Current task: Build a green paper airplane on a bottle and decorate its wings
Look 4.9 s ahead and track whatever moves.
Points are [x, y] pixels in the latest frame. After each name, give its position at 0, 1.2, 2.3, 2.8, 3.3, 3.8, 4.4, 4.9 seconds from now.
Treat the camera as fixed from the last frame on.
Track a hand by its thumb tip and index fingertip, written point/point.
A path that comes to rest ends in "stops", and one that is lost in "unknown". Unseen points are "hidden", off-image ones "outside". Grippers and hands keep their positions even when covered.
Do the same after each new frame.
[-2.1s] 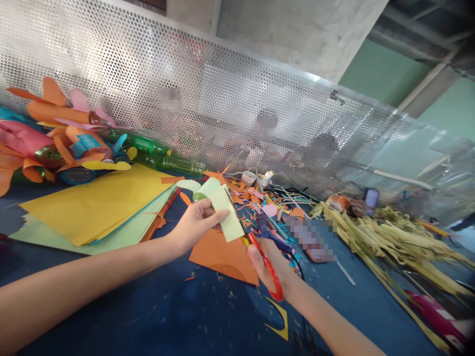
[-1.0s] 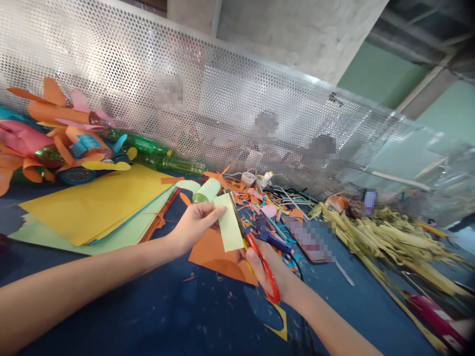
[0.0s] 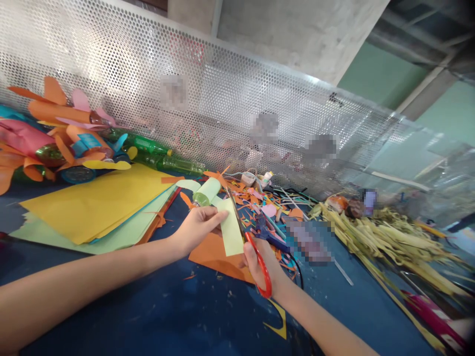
light green paper strip: [231, 229] [221, 206] [219, 200] [219, 200] [219, 199] [218, 199] [217, 198] [218, 205]
left hand: [231, 213]/[232, 225] [220, 203]/[219, 201] [216, 195]/[216, 196] [220, 200]/[219, 196] [220, 199]/[220, 196] [218, 199]/[220, 195] [217, 198]/[219, 195] [222, 202]/[223, 202]

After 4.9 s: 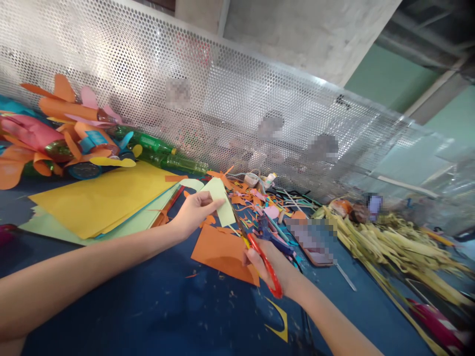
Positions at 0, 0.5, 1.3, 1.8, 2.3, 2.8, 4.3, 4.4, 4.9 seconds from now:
red and yellow scissors: [249, 239] [250, 240] [248, 239] [247, 239] [249, 242] [249, 242] [249, 206] [252, 209] [252, 209]
light green paper strip: [222, 205] [227, 214] [225, 213] [226, 212] [231, 223] [233, 230] [231, 242] [233, 239] [235, 240]
left hand: [226, 202]/[227, 201] [232, 209]/[234, 208] [233, 209]/[233, 209] [224, 199]/[226, 207] [230, 207]/[231, 218] [234, 212]/[235, 223] [228, 241]/[231, 239] [227, 242]/[232, 237] [224, 240]/[234, 236]
right hand: [243, 250]/[248, 264] [245, 250]/[244, 260] [242, 245]/[255, 258] [240, 247]/[256, 259] [247, 247]/[248, 271] [244, 244]/[246, 265] [247, 206]/[247, 205] [256, 208]/[254, 210] [276, 246]/[270, 234]

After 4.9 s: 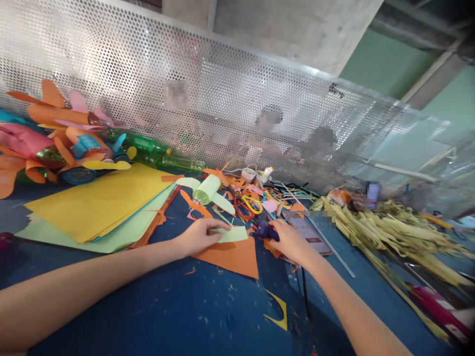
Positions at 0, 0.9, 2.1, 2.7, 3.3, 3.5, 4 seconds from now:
light green paper strip: [229, 234] [227, 246] stops
dark blue glue gun: [268, 231] [284, 223] [279, 233] [238, 229] [235, 222] stops
bottle airplane with green paper wings: [208, 189] [207, 186] hidden [227, 218] stops
left hand: [221, 236]/[231, 231] [204, 198]/[192, 193] unknown
right hand: [274, 240]/[268, 228] [270, 225]/[271, 225] [260, 235]/[260, 240] [234, 233]/[240, 249] [233, 226]/[240, 242] [232, 226]/[240, 242] [233, 225]/[243, 243]

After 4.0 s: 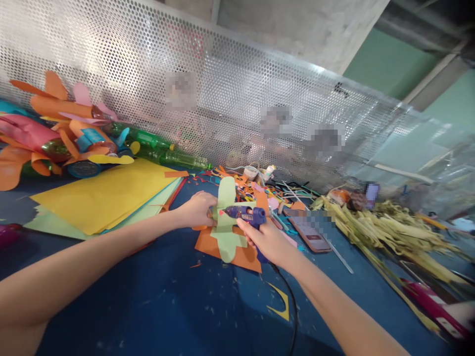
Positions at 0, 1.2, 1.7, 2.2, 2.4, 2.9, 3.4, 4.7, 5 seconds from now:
dark blue glue gun: [247, 215] [269, 213] [275, 213] [307, 203] [287, 212] [278, 220] stops
bottle airplane with green paper wings: [232, 215] [232, 215] [233, 214] [232, 212] [226, 210] stops
left hand: [216, 223]/[219, 214] [217, 224]/[220, 214] [217, 224]/[220, 214] [214, 220]/[219, 212] [207, 216]/[216, 205] [201, 213]/[210, 200] [201, 215]/[211, 203] [202, 217]/[211, 198] [202, 217]/[213, 197]
right hand: [239, 221]/[249, 238] [258, 217]/[267, 234] [261, 218]/[271, 237] [291, 207]/[296, 210] [277, 216]/[281, 213] [267, 217]/[263, 208] [260, 220]/[255, 212] [239, 238]/[233, 230] [244, 240]/[237, 237]

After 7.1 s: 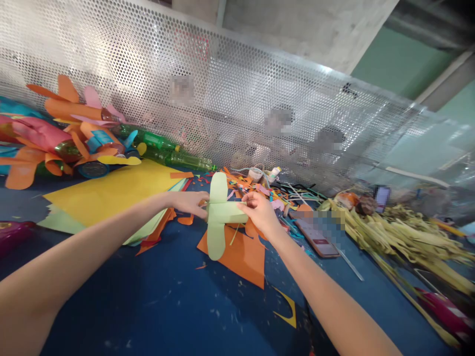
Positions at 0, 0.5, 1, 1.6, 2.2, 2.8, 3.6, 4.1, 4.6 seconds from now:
light green paper strip: [226, 210] [226, 209] [225, 211] [225, 212] [227, 208] [228, 207] [221, 205] [218, 200] [218, 199]
dark blue glue gun: [280, 225] [280, 225] [280, 225] [280, 225] [280, 225] [276, 224] [257, 220] [242, 210] [237, 210]
right hand: [237, 204]/[244, 203] [238, 204]/[244, 202] [243, 212]/[233, 209] [238, 212]/[235, 205] [272, 192]/[270, 185] [282, 235]/[280, 228] [254, 226]/[251, 238] [236, 217]/[235, 229] [230, 216]/[234, 229]

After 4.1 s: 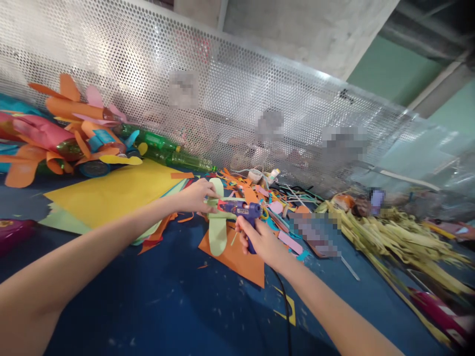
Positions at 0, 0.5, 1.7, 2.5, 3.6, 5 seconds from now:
light green paper strip: [220, 201] [220, 200] [225, 206] stops
dark blue glue gun: [243, 211] [239, 210] [255, 210] [264, 210] [334, 216] hidden
left hand: [216, 212]/[220, 201] [216, 213]/[220, 201] [216, 214]/[220, 201] [216, 214]/[220, 200] [217, 214]/[228, 207] [217, 207]/[217, 206]
right hand: [238, 217]/[237, 229] [232, 216]/[235, 229] [248, 217]/[252, 230] [257, 217]/[262, 232] [315, 220]/[305, 220] [241, 215]/[234, 212]

